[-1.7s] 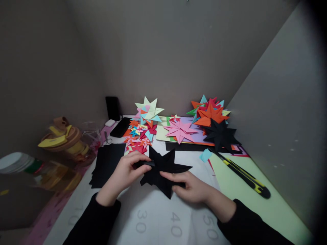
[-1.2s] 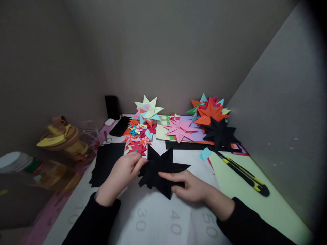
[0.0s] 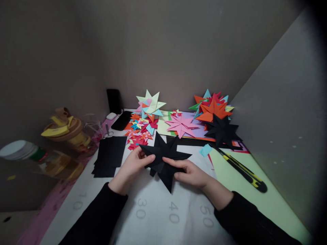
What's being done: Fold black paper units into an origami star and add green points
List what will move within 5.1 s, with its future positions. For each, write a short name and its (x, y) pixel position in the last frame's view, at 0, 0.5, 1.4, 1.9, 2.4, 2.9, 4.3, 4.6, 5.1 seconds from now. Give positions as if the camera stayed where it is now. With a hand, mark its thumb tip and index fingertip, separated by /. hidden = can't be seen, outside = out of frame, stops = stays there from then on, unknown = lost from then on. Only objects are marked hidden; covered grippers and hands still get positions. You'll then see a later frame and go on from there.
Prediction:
black origami star: (163, 158) (155, 149) (165, 156) (164, 150) (164, 150) (164, 151) (162, 151) (156, 147) (157, 157)
left hand: (157, 156)/(155, 152) (152, 149)/(149, 144) (158, 159)/(157, 156) (161, 153)/(160, 148) (158, 152)/(160, 152) (155, 151)/(158, 153) (159, 152)/(157, 145) (152, 148)/(148, 141) (154, 155)/(154, 149)
right hand: (174, 177)/(163, 159) (178, 156)/(180, 145) (173, 160)/(168, 154) (169, 159)/(167, 152) (169, 159)/(167, 150) (171, 159)/(168, 151) (170, 159)/(165, 154) (192, 149)/(175, 141) (185, 160)/(167, 160)

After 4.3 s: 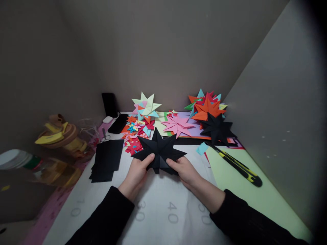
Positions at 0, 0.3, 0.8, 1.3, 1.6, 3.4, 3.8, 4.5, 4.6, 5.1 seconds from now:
black origami star: (158, 152) (152, 149) (154, 159) (159, 157) (163, 151) (159, 159) (158, 163) (157, 164) (159, 161) (168, 146)
left hand: (155, 154)/(154, 147) (148, 150)/(144, 143) (150, 157)/(150, 150) (138, 144)/(143, 147) (141, 147)/(143, 147) (137, 148)/(137, 140) (151, 157)/(151, 143) (171, 185)/(169, 156) (170, 187)/(168, 158) (165, 188)/(165, 168)
right hand: (166, 159)/(161, 155) (187, 149)/(170, 142) (180, 160)/(163, 161) (170, 163)/(160, 158) (174, 155)/(164, 151) (170, 158)/(160, 158) (168, 162)/(157, 161) (180, 154)/(155, 170) (182, 151)/(157, 163) (194, 143)/(168, 143)

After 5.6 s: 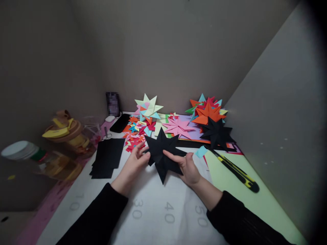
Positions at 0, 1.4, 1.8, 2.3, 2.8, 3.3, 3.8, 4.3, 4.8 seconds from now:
black origami star: (163, 153) (160, 162) (159, 161) (160, 160) (158, 158) (160, 160) (161, 160) (154, 154) (160, 153)
left hand: (151, 152)/(145, 142) (145, 149)/(146, 148) (145, 149)/(147, 147) (155, 160)/(154, 156) (155, 160)/(155, 158) (155, 162)/(155, 165) (158, 160)/(158, 158) (151, 155)/(151, 152) unknown
right hand: (189, 150)/(163, 152) (184, 152)/(159, 160) (184, 152)/(160, 159) (183, 153)/(160, 159) (176, 155)/(174, 141) (166, 163)/(163, 163) (165, 165)/(162, 164) (170, 166)/(161, 157) (172, 165)/(162, 154)

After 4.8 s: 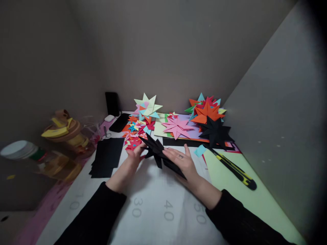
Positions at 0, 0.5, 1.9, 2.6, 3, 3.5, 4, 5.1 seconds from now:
black origami star: (159, 152) (159, 157) (160, 161) (166, 167) (165, 164) (161, 161) (162, 160) (161, 157)
right hand: (172, 163)/(162, 153) (168, 161)/(167, 169) (173, 156)/(170, 156) (171, 155)/(167, 152) (171, 155)/(168, 152) (172, 158)/(166, 153) (173, 158)/(169, 155) (173, 156)/(172, 146)

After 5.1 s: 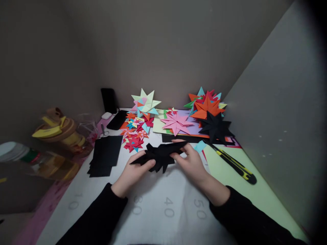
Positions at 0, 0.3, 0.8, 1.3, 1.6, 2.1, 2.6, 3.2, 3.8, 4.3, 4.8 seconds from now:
black origami star: (160, 154) (161, 158) (162, 159) (161, 156) (160, 158) (159, 157) (153, 151) (168, 148) (163, 153) (158, 167) (154, 155)
left hand: (156, 161)/(156, 159) (153, 154)/(156, 152) (153, 155)/(158, 155) (153, 155)/(157, 154) (153, 157)/(156, 153) (160, 165)/(159, 155) (154, 158)/(157, 152) (156, 162)/(160, 154) (151, 153)/(148, 149) (156, 164)/(156, 160) (153, 154)/(150, 152)
right hand: (173, 153)/(171, 143) (171, 153)/(170, 148) (174, 151)/(174, 148) (173, 152)/(173, 149) (170, 153)/(167, 150) (170, 152)/(171, 147) (162, 165)/(159, 150) (169, 153)/(166, 146) (167, 159)/(166, 157) (164, 166)/(167, 167) (165, 160)/(161, 150)

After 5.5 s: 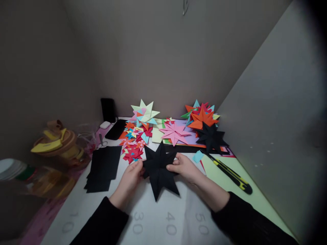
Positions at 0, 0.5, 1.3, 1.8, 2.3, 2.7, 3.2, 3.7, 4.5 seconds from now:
black origami star: (159, 168) (154, 137) stops
light green paper sheet: (242, 197) (242, 197) (242, 197) (242, 197) (242, 197) (242, 197) (257, 218) (261, 224) outside
yellow and black utility knife: (230, 174) (230, 174) (230, 174) (230, 174) (230, 174) (230, 174) (230, 174) (230, 174) (214, 172)
left hand: (145, 159)/(148, 160) (140, 158)/(140, 158) (198, 206)/(194, 189) (234, 218)/(227, 204) (229, 243)/(228, 227) (162, 191)/(164, 187) (170, 197)/(173, 196) (173, 195)/(176, 196) (203, 192)/(205, 184)
right hand: (166, 166)/(167, 157) (160, 137)/(161, 131) (231, 185)/(236, 174) (232, 186)/(233, 176) (228, 185)/(229, 177) (215, 213)/(217, 191) (226, 212)/(216, 189) (239, 208)/(239, 209) (228, 183)/(222, 170)

